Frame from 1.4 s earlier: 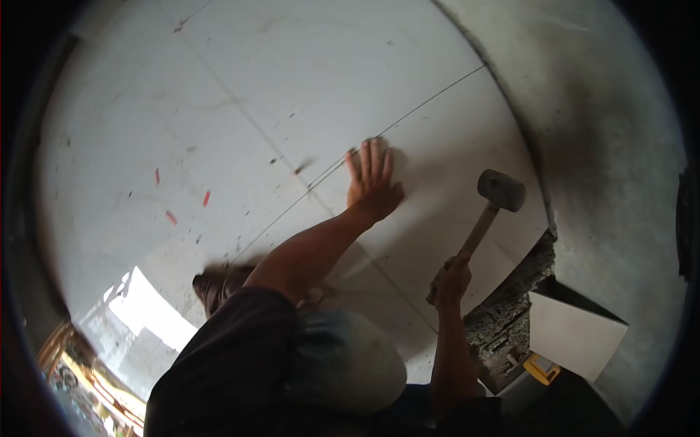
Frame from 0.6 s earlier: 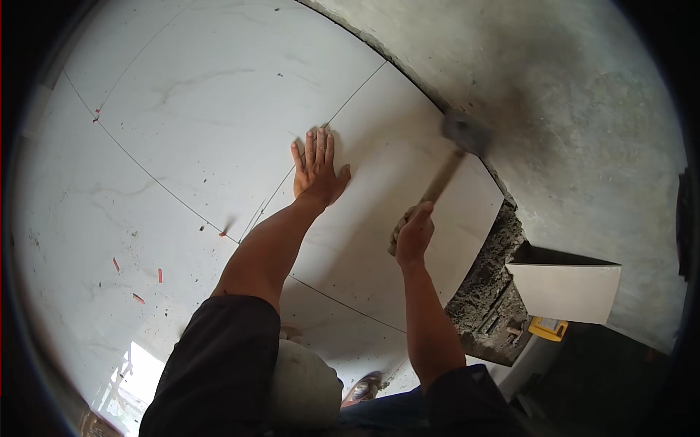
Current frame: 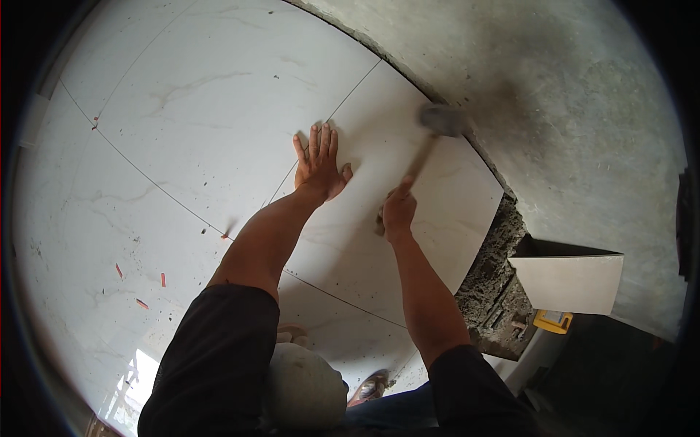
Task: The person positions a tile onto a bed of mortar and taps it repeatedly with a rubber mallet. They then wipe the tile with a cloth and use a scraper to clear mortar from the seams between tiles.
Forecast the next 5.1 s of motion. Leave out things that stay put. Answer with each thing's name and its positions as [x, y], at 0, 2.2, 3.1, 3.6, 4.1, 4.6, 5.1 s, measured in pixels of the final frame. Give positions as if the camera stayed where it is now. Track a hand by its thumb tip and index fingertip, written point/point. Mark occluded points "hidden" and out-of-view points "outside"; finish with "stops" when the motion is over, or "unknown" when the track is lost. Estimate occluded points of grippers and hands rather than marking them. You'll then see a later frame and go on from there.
rubber mallet with wooden handle: [435, 132] [485, 224] [469, 211] [455, 199] [450, 198] [442, 213] [442, 212]
left hand: [345, 164]/[331, 131] [333, 209]/[314, 177] [316, 227]/[294, 196] [318, 228]/[296, 197] [318, 226]/[296, 194] [320, 229]/[298, 198] [333, 276]/[347, 245]
right hand: [414, 173]/[393, 194] [451, 262]/[429, 275] [444, 260]/[429, 282] [430, 252]/[415, 277] [417, 254]/[405, 276] [408, 259]/[399, 280] [430, 261]/[420, 278]

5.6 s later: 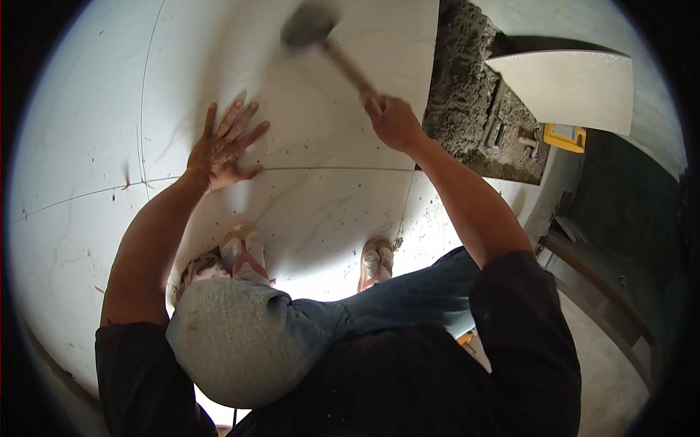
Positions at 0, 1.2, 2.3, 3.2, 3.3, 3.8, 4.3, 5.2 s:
rubber mallet with wooden handle: [323, 42] [402, 39] [364, 96] [348, 87] [353, 88] [346, 73] [302, 22] [323, 14]
right hand: [363, 92]/[376, 113] [406, 94]/[412, 109] [356, 140]/[362, 146] [352, 133]/[361, 146] [352, 128]/[360, 142] [352, 117]/[359, 129] [324, 61]/[330, 75] [326, 65]/[332, 76]

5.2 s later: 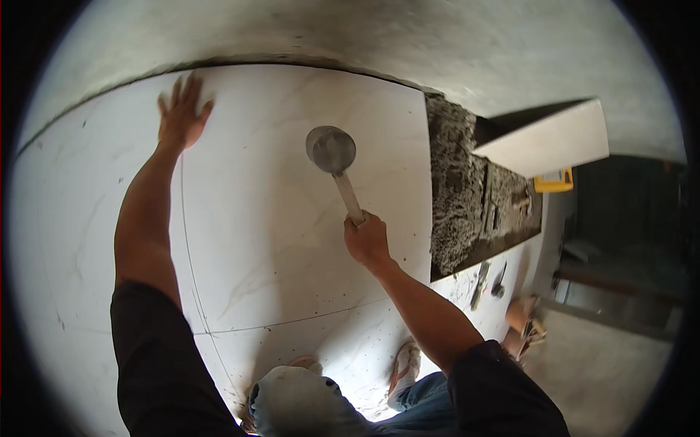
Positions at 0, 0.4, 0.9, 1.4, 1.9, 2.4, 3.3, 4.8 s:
rubber mallet with wooden handle: [336, 166] [385, 162] [378, 223] [356, 261] [377, 264] [387, 255] [410, 216] [393, 199]
left hand: [208, 103]/[198, 78] [212, 154]/[195, 127] [242, 271]/[210, 248] [251, 285]/[222, 264] [257, 289]/[228, 268] [333, 291]/[329, 263] [350, 300]/[363, 271] [376, 321]/[394, 296]
right hand: [349, 222]/[353, 227] [389, 231]/[390, 237] [393, 276]/[397, 277] [377, 298]/[380, 299] [378, 297]/[384, 299] [391, 295]/[395, 295] [416, 266]/[417, 266] [416, 244]/[418, 243]

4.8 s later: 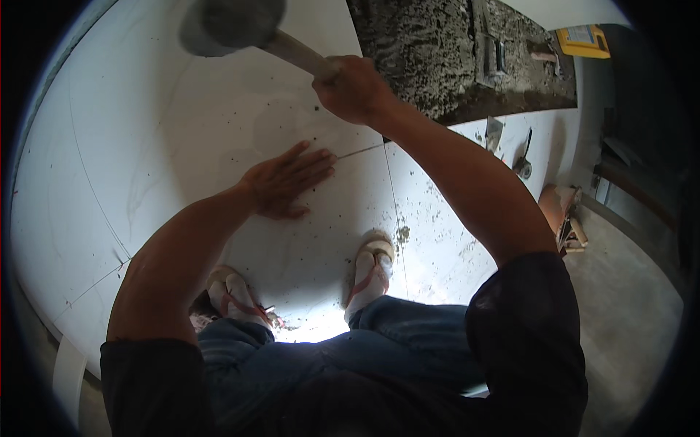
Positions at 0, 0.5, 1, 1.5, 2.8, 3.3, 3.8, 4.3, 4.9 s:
rubber mallet with wooden handle: [257, 33] [229, 46] [237, 11] outside [268, 30] [305, 11] outside outside outside
left hand: [307, 209]/[330, 168] [268, 129]/[222, 111] [238, 93]/[198, 75] unknown
right hand: [324, 81]/[334, 80] [298, 77]/[308, 75] [299, 46]/[310, 44] [286, 30]/[297, 26] [279, 66]/[292, 74] [300, 69]/[311, 84] [274, 16]/[281, 32] [262, 47]/[273, 59] [244, 60]/[251, 71]

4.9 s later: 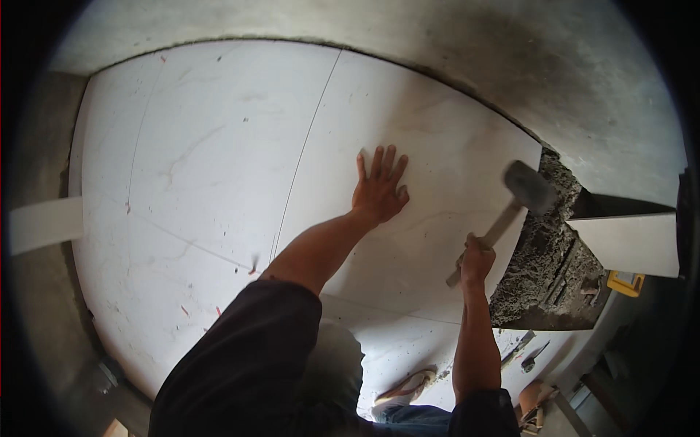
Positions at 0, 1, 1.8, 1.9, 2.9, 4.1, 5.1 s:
rubber mallet with wooden handle: [521, 200] [458, 217] [453, 235] [457, 231] [477, 277] [445, 267] [450, 389]
left hand: [401, 185]/[400, 153] [392, 253]/[388, 221] [322, 249]/[305, 222] [317, 234]/[297, 207] [316, 232]/[295, 207] [367, 293]/[370, 265] [471, 265]/[479, 241]
right hand: [459, 236]/[457, 246] [448, 254]/[449, 259] [435, 271]/[436, 278] [434, 272]/[434, 279] [437, 305]/[438, 313] [423, 310]/[423, 312] [414, 406]/[411, 408]

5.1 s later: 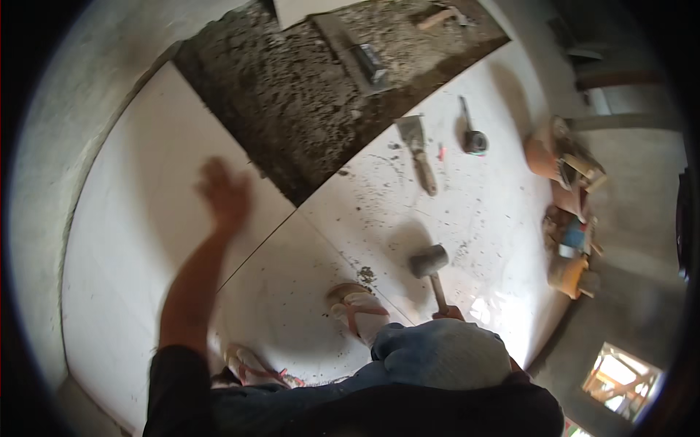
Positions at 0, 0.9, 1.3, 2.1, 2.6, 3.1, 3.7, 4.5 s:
brown cloth: hidden [239, 406] [164, 344] [246, 407] [250, 402] [252, 394] stops
metal scraper: [418, 153] [408, 161] [192, 279] [160, 358] [194, 320] [314, 200] [332, 190] [366, 58]
left hand: [246, 176]/[218, 159] [251, 367]/[228, 376] [137, 307]/[132, 313] [261, 367]/[238, 370] [261, 369]/[237, 372] [248, 372]/[231, 376] [246, 374]/[234, 378] [267, 384]/[259, 388]
right hand: [433, 316]/[437, 318] [404, 148]/[410, 147] [232, 267]/[240, 245] [175, 333]/[172, 324] [214, 295]/[212, 286] [341, 185]/[332, 180] [353, 172]/[349, 165] [368, 71]/[380, 75]

